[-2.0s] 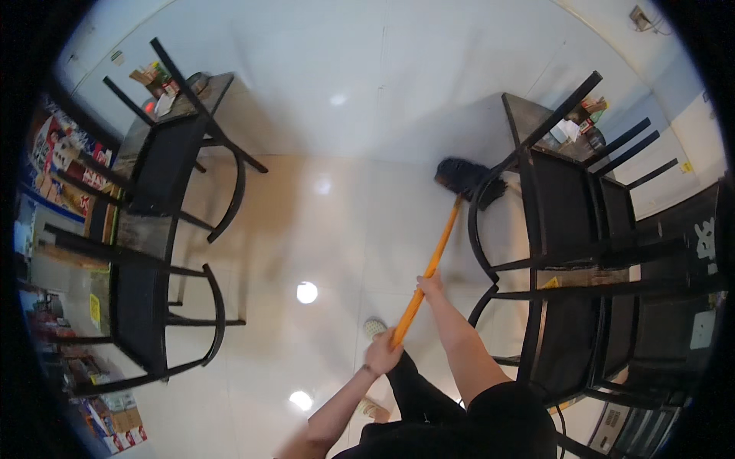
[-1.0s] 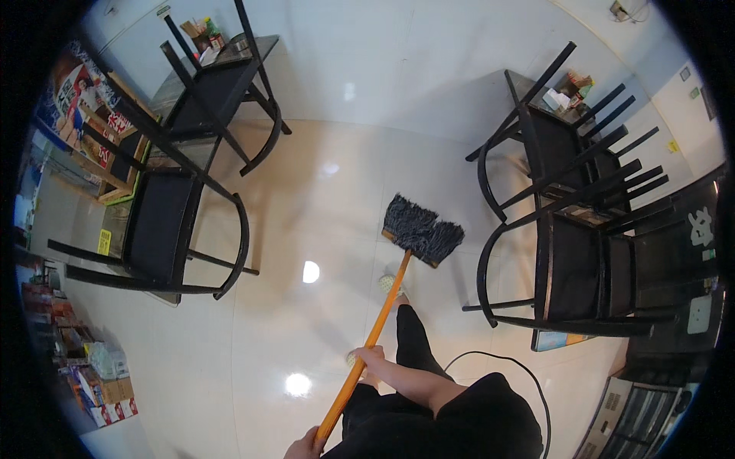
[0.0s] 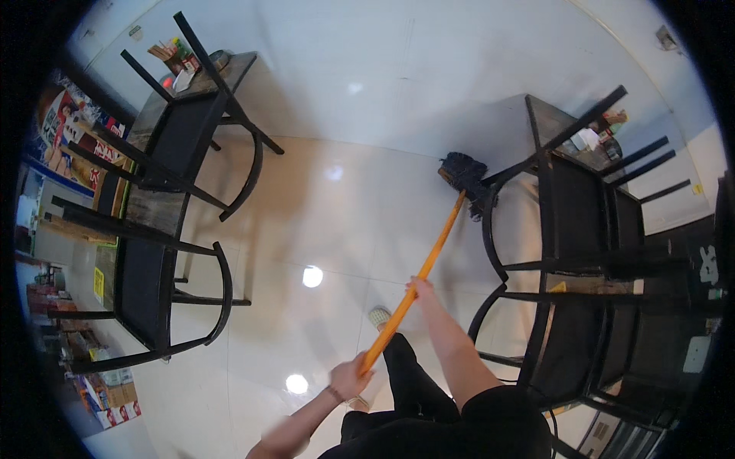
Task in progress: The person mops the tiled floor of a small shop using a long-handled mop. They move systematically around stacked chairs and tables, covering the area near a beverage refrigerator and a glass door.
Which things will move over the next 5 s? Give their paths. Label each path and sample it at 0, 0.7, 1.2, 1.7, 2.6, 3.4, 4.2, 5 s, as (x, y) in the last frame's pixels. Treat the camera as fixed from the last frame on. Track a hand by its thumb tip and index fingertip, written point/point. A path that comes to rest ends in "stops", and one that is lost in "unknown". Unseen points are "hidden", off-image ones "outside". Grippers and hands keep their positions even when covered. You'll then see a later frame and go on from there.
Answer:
orange-handled mop with dark string head: (433, 256) (376, 259) (318, 388) (282, 446) (428, 275) (350, 406) (452, 288) (471, 310)
left hand: (371, 371)/(366, 352) (337, 366)/(338, 351) outside outside (404, 388)/(398, 378) outside (366, 355)/(364, 349) (415, 372)/(412, 366)
right hand: (410, 277)/(412, 279) (368, 281)/(371, 280) (324, 407)/(333, 407) outside (415, 295)/(420, 296) (323, 424)/(326, 425) (431, 301)/(436, 303) (433, 331)/(447, 329)

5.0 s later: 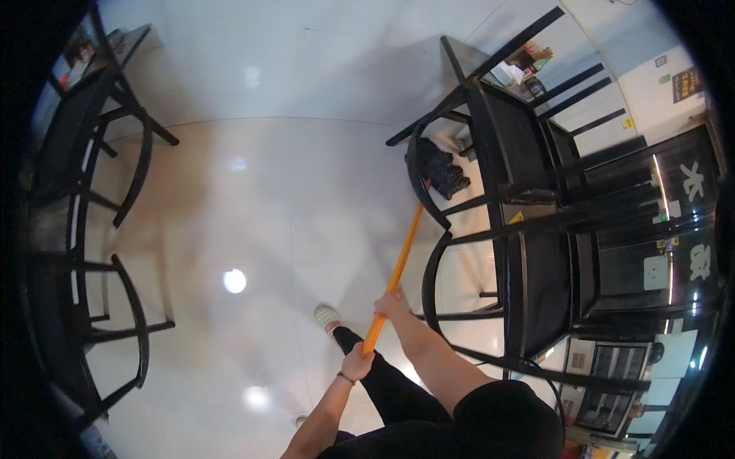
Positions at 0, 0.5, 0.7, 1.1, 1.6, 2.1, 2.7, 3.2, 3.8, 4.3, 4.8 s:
orange-handled mop with dark string head: (400, 267) (317, 426) outside outside (331, 450) (387, 407) outside outside (383, 388) (386, 377) (300, 404)
left hand: (363, 354)/(356, 348) outside outside unknown
right hand: (364, 303)/(379, 296) outside/(304, 456) outside outside outside (365, 406)/(371, 399) outside outside (356, 388)/(357, 391) (361, 358)/(363, 358) (292, 398)/(295, 394)

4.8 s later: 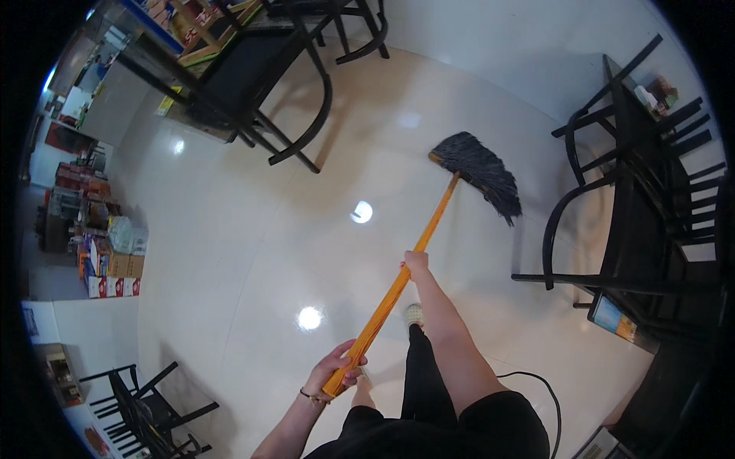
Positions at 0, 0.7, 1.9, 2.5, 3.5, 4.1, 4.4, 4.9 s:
orange-handled mop with dark string head: (427, 234) (316, 377) (428, 337) (360, 382) (376, 399) (421, 373) (377, 346) (290, 360)
left hand: (346, 360)/(358, 342) outside (349, 453)/(345, 439) outside outside/(253, 452) (319, 444)/(328, 434) (288, 442)/(297, 432) outside
right hand: (406, 254)/(409, 255) (312, 394)/(315, 396) (400, 340)/(400, 342) (340, 390)/(353, 389) (341, 392)/(342, 394) (404, 359)/(404, 359) (362, 348)/(361, 350) (295, 376)/(299, 376)

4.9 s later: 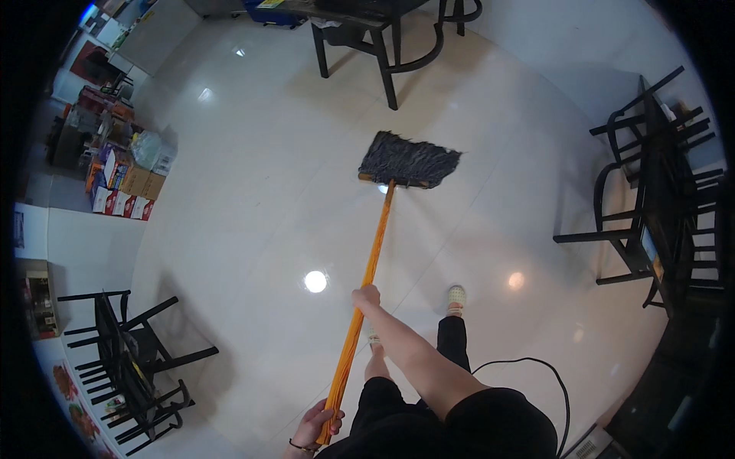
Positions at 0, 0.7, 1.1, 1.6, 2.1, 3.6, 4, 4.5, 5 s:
orange-handled mop with dark string head: (373, 260) (323, 325) (359, 308) (407, 298) (507, 307) (497, 341) (384, 323) (428, 415) (610, 369)
left hand: (332, 410)/(337, 403) outside/(271, 455) (285, 447)/(280, 441) (296, 436)/(286, 421) (406, 403)/(421, 381) (361, 399)/(383, 382) (200, 407)/(204, 390) unknown
right hand: (360, 292)/(362, 295) (300, 372)/(308, 371) (324, 345)/(338, 346) (349, 312)/(349, 316) (457, 294)/(453, 295) (444, 322)/(449, 327) (319, 291)/(325, 295) (351, 321)/(344, 313) (588, 330)/(580, 328)

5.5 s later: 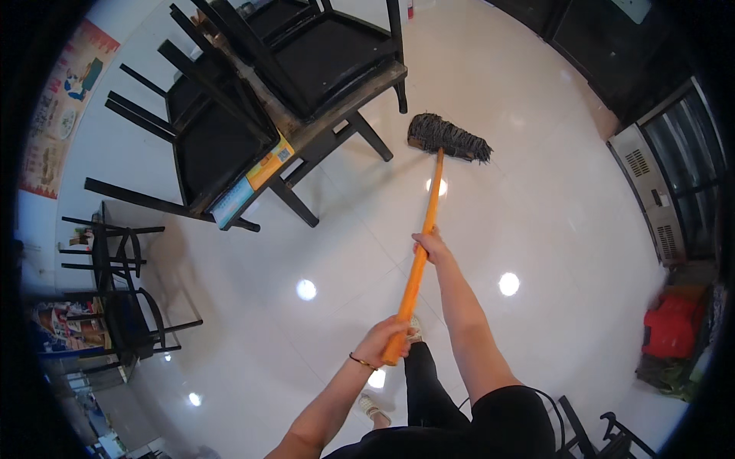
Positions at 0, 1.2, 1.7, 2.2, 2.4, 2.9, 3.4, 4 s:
orange-handled mop with dark string head: (430, 223) (297, 442) (333, 421) (408, 341) (452, 318) (457, 280) (508, 175) (535, 80)
left hand: (408, 326)/(410, 320) outside outside (324, 450)/(313, 443) (385, 434)/(378, 424) (404, 399)/(398, 379) (492, 239)/(480, 233) (550, 85)/(542, 89)
right hand: (413, 236)/(425, 226) outside (300, 441)/(311, 437) (369, 347)/(375, 350) (416, 328)/(422, 334) (417, 304)/(423, 301) (472, 209)/(476, 210) (514, 111)/(516, 115)

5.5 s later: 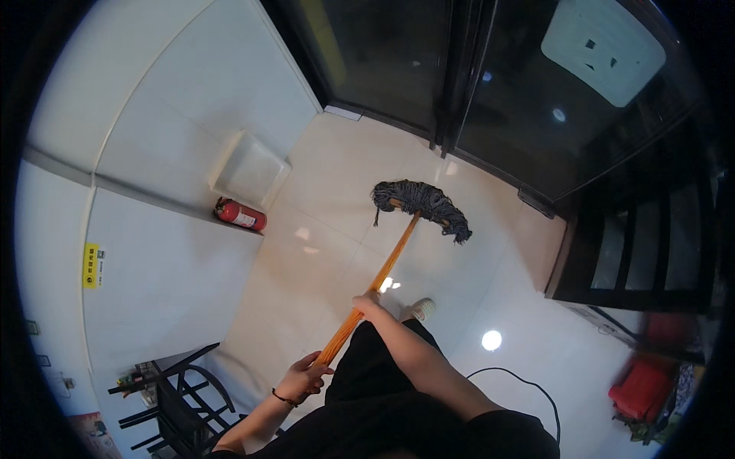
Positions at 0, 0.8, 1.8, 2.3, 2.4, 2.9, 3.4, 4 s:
orange-handled mop with dark string head: (382, 274) (382, 181) (321, 181) (335, 230) (339, 239) (387, 205) (407, 207) (405, 244)
left hand: (327, 367)/(325, 351) (322, 218)/(322, 212) (320, 245)/(321, 243) (289, 325)/(284, 308) (275, 332)/(272, 309) (294, 240)/(305, 223) (310, 227)/(331, 217) (311, 268)/(324, 250)
right hand: (358, 297)/(366, 295) (356, 200)/(357, 203) (316, 215)/(329, 211) (310, 265)/(323, 267) (307, 270)/(317, 273) (350, 216)/(352, 219) (388, 212)/(388, 214) (386, 254)/(388, 258)

